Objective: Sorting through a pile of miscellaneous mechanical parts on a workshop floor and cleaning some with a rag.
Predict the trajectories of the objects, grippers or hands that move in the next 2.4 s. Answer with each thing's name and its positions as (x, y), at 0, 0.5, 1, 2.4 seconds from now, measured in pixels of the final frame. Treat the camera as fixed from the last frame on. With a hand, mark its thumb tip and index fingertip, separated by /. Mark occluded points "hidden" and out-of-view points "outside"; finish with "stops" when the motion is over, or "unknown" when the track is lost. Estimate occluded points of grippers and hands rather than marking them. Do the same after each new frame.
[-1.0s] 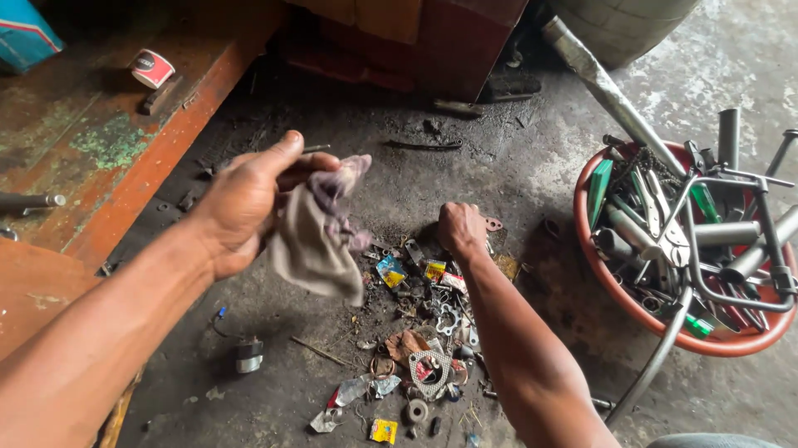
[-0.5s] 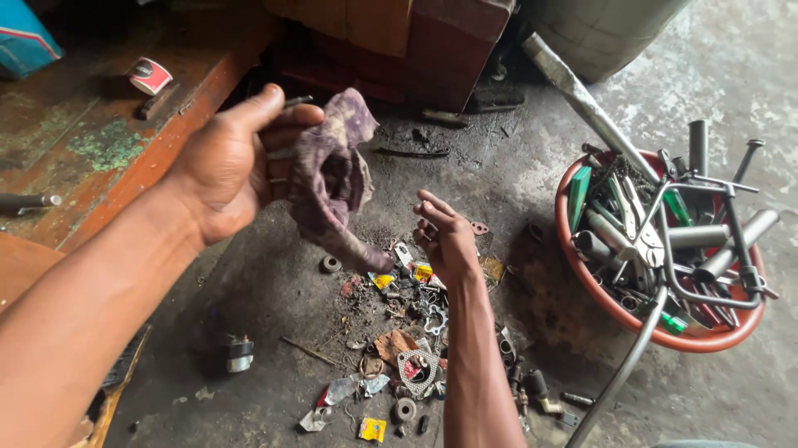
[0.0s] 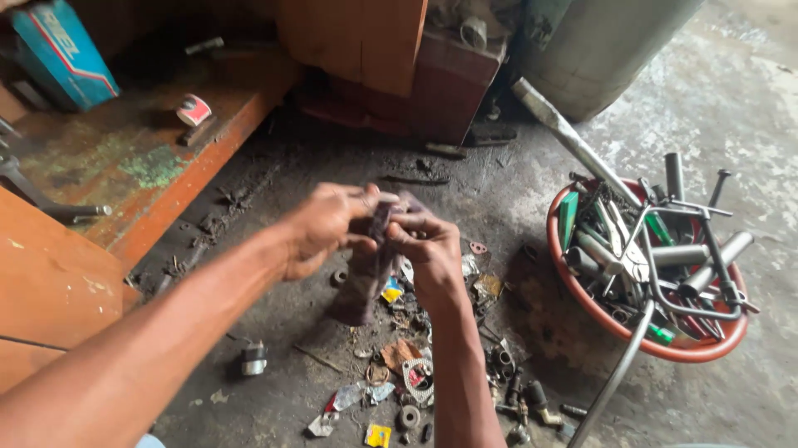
dirty purple-gray rag: (369, 264) (376, 276) (382, 249) (378, 256)
thin metal pin: (347, 171) (372, 206) (397, 201) hidden
left hand: (374, 183)/(398, 202) (385, 206)/(393, 216) (395, 200)/(409, 210) (367, 171)/(373, 194)
right hand: (389, 228)/(388, 221) (396, 217)/(398, 210) (423, 208)/(416, 199) (383, 210)/(374, 196)

